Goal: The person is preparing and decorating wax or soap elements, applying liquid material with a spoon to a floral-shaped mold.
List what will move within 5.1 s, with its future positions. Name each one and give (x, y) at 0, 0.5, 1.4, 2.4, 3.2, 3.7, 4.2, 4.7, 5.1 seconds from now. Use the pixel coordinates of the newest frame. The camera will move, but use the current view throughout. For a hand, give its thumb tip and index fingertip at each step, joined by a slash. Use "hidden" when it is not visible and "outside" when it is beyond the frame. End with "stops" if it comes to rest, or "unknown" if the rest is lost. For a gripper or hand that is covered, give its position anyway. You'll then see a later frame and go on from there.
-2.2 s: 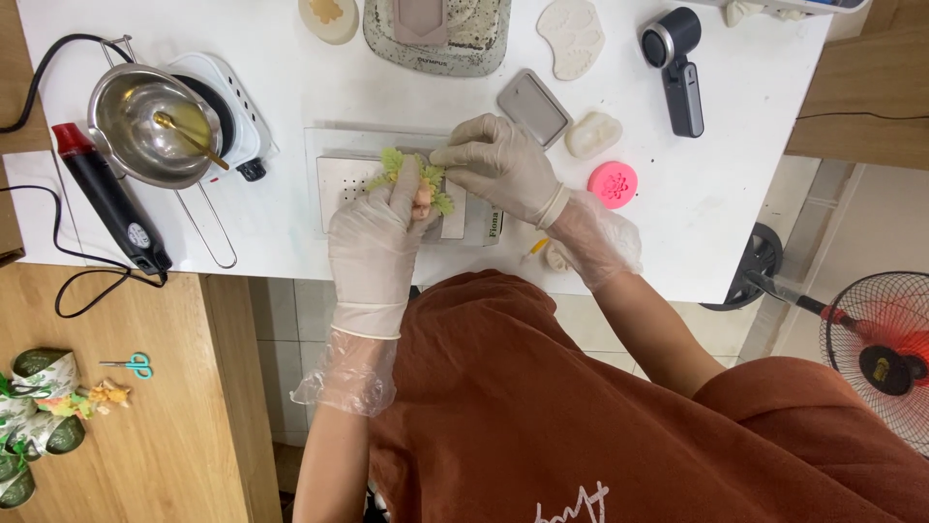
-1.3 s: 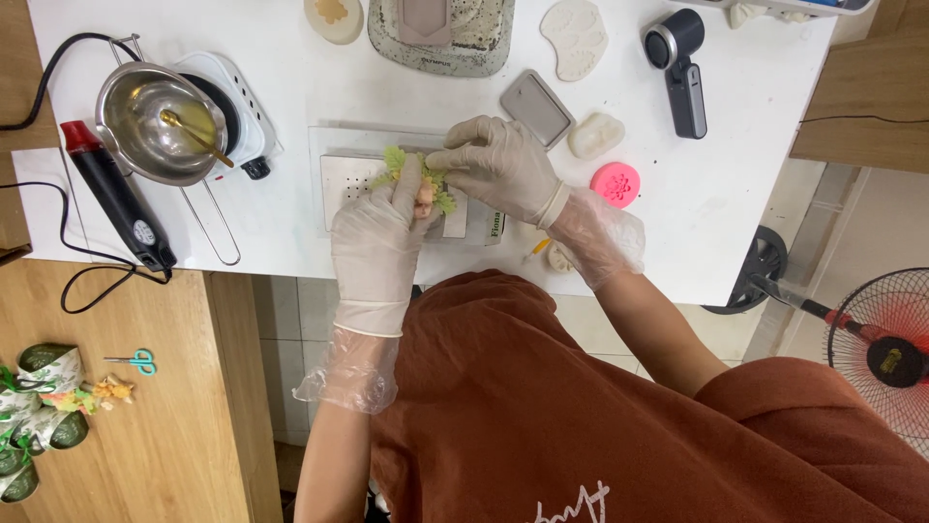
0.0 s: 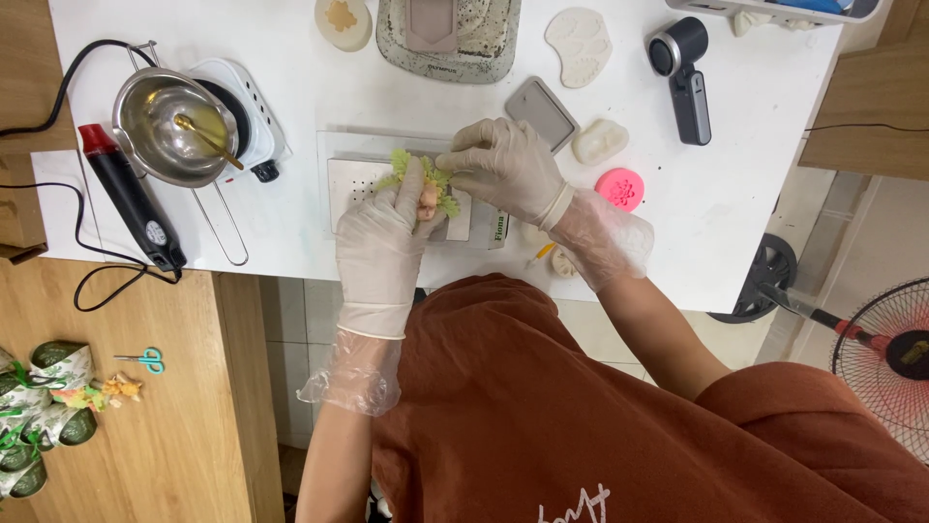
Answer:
left hand: (438, 211)/(418, 158) (433, 212)/(421, 158) (431, 211)/(419, 155) (434, 215)/(405, 156) (432, 219)/(406, 161) (430, 218)/(406, 161) (432, 223)/(404, 163) (431, 224)/(401, 156) (428, 225)/(397, 162)

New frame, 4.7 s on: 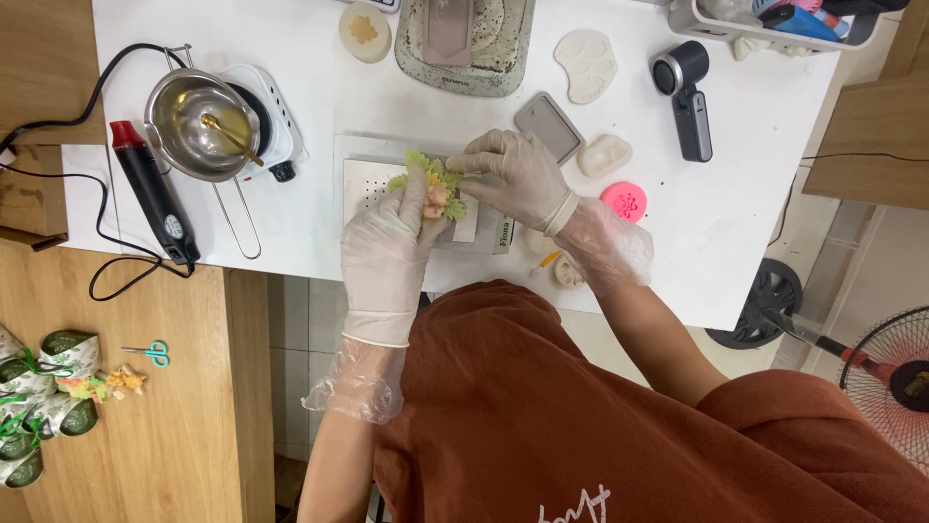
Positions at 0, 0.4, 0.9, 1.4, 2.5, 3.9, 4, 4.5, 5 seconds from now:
steel melting pot with wire handle: (202, 126) (202, 126) (202, 126) (202, 126) (202, 126) (330, 122) (339, 131) (368, 139) (398, 134)
small gold spoon: (232, 139) (232, 139) (232, 139) (232, 139) (232, 139) (287, 118) (334, 131) (431, 167) (465, 164)
left hand: (443, 220)/(419, 152) (440, 221)/(414, 157) (439, 224)/(410, 166) (437, 227)/(402, 168) (234, 167)/(275, 162) (347, 229)/(345, 280) (356, 239)/(356, 287) (391, 249)/(393, 301) (409, 241)/(404, 289)
right hand: (463, 188)/(455, 168) (462, 188)/(455, 168) (465, 189)/(456, 170) (465, 190)/(454, 166) (327, 193)/(332, 132) (381, 159)/(372, 136) (441, 170)/(421, 153) (514, 172)/(488, 166) (572, 157)/(539, 159)

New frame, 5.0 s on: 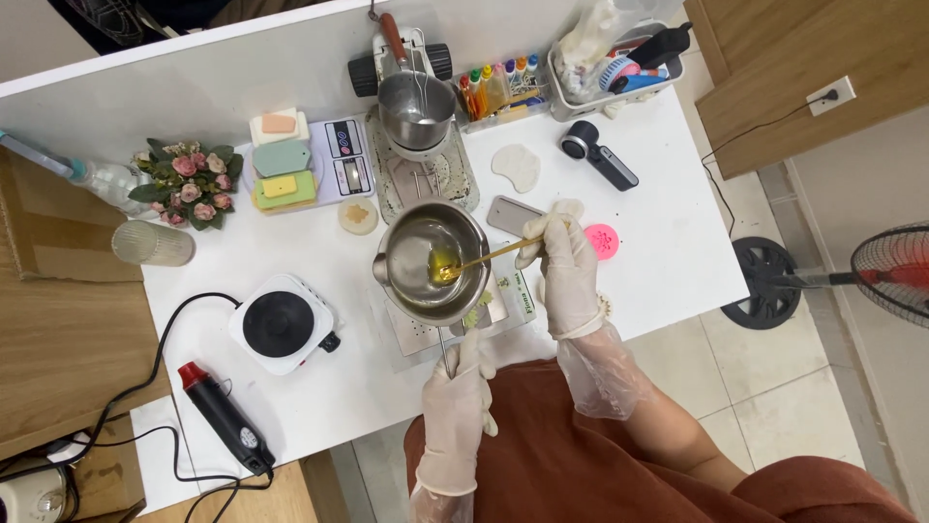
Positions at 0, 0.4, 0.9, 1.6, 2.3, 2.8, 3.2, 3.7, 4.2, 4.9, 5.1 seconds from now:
steel melting pot with wire handle: (434, 261) (416, 263) (356, 277) (352, 284) (346, 286) (346, 283) (368, 270) (396, 258) (408, 255) (360, 273) (349, 284)
small gold spoon: (488, 257) (505, 251) (515, 259) (512, 269) (510, 273) (507, 260) (478, 246) (450, 251) (453, 255) (511, 249) (515, 259)
left hand: (471, 333)/(483, 373) (450, 331)/(459, 365) (400, 339)/(419, 370) (393, 348)/(415, 376) (388, 350)/(410, 378) (389, 347)/(411, 375) (409, 337)/(430, 366) (434, 326)/(447, 353) (447, 322)/(456, 358) (407, 332)/(425, 363) (395, 344)/(416, 370)
right hand: (553, 221)/(532, 234) (573, 220)/(551, 233) (568, 239)/(549, 248) (557, 252)/(539, 262) (546, 262)/(533, 270) (555, 243)/(537, 252) (531, 224)/(510, 233) (498, 231)/(482, 239) (503, 225)/(486, 236) (563, 222)/(549, 232) (563, 238)/(547, 249)

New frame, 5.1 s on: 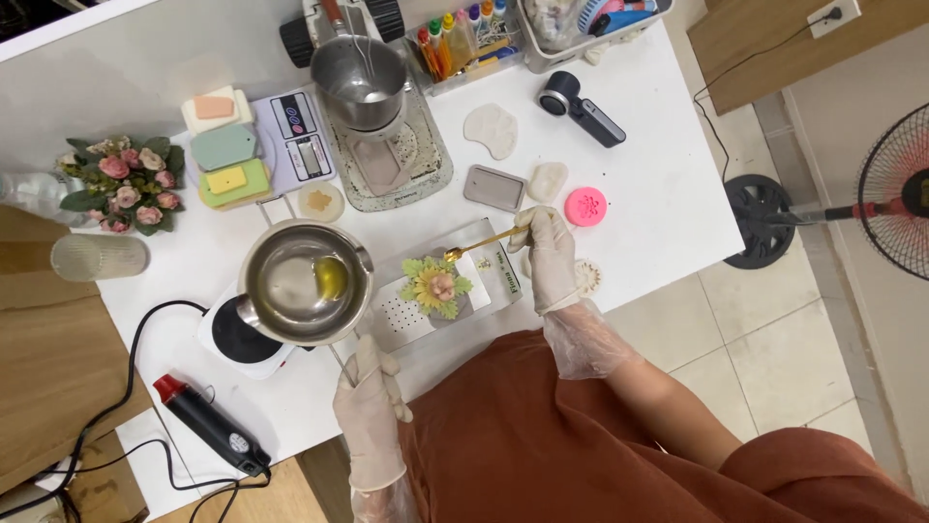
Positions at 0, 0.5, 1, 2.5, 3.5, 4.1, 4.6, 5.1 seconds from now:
steel melting pot with wire handle: (306, 283) (316, 286) (317, 288) (312, 286) (377, 281) (397, 277) (385, 280) (314, 301)
small gold spoon: (486, 241) (478, 249) (479, 252) (478, 256) (436, 260) (443, 266) (474, 256) (504, 253)
left hand: (364, 341)/(389, 365) (374, 345)/(401, 373) (375, 345)/(402, 371) (369, 344)/(396, 373) (431, 350)/(452, 388) (459, 396)/(452, 354) (453, 389)/(451, 350) (388, 358)/(418, 389)
right hand: (537, 213)/(521, 225) (528, 222)/(510, 233) (523, 232)/(510, 239) (531, 241)/(519, 249) (521, 261)/(507, 263) (514, 262)/(504, 269) (564, 224)/(543, 236) (568, 236)/(553, 247)

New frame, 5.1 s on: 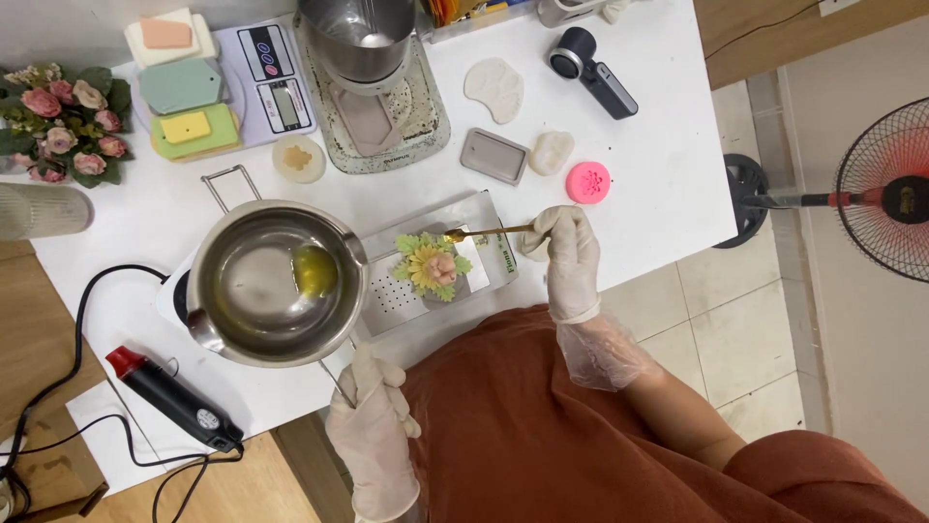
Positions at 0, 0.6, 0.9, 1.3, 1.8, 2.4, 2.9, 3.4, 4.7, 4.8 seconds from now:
steel melting pot with wire handle: (277, 283) (278, 286) (278, 285) (280, 284) (285, 281) (301, 279) (317, 294) (306, 377) outside outside
small gold spoon: (491, 231) (481, 239) (478, 241) (478, 242) (477, 247) (468, 226) (377, 323) (360, 366) outside outside
left hand: (364, 347)/(397, 379) (361, 351)/(394, 378) (362, 352)/(393, 378) (362, 352)/(394, 377) (367, 347)/(396, 377) (377, 349)/(409, 380) (400, 369)/(434, 391) (410, 421)/(459, 426) outside outside
right hand: (561, 216)/(543, 227) (542, 232)/(526, 241) (534, 240)/(524, 246) (530, 246)/(522, 253) (518, 254)/(515, 260) (561, 230)/(543, 233) (437, 390)/(400, 346) (513, 407)/(479, 368) outside outside

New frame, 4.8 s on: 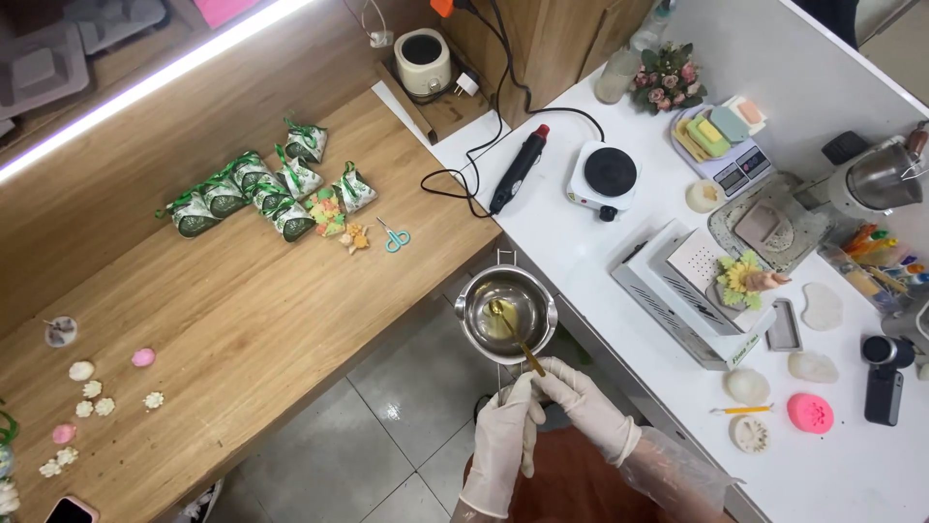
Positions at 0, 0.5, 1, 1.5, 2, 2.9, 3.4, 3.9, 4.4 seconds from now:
steel melting pot with wire handle: (507, 314) (516, 281) (501, 250) (510, 215) (562, 186) (579, 188) (599, 189) (595, 176) (595, 176)
small gold spoon: (518, 338) (523, 302) (517, 271) (524, 238) (562, 212) (578, 212) (594, 210) (593, 194) (593, 195)
left hand: (520, 377)/(531, 414) (530, 338)/(539, 374) (531, 301)/(551, 336) (531, 272)/(549, 305) (555, 236)/(547, 269) (566, 240)/(569, 266) (559, 253)/(559, 272) (514, 261)/(514, 280) (497, 261)/(501, 282)
right hand: (542, 378)/(524, 373) (543, 347)/(515, 350) (539, 301)/(507, 314) (535, 272)/(508, 286) (548, 243)/(530, 243) (569, 224)/(546, 222) (581, 224)/(564, 218) (582, 207)/(564, 205) (582, 209)/(564, 208)

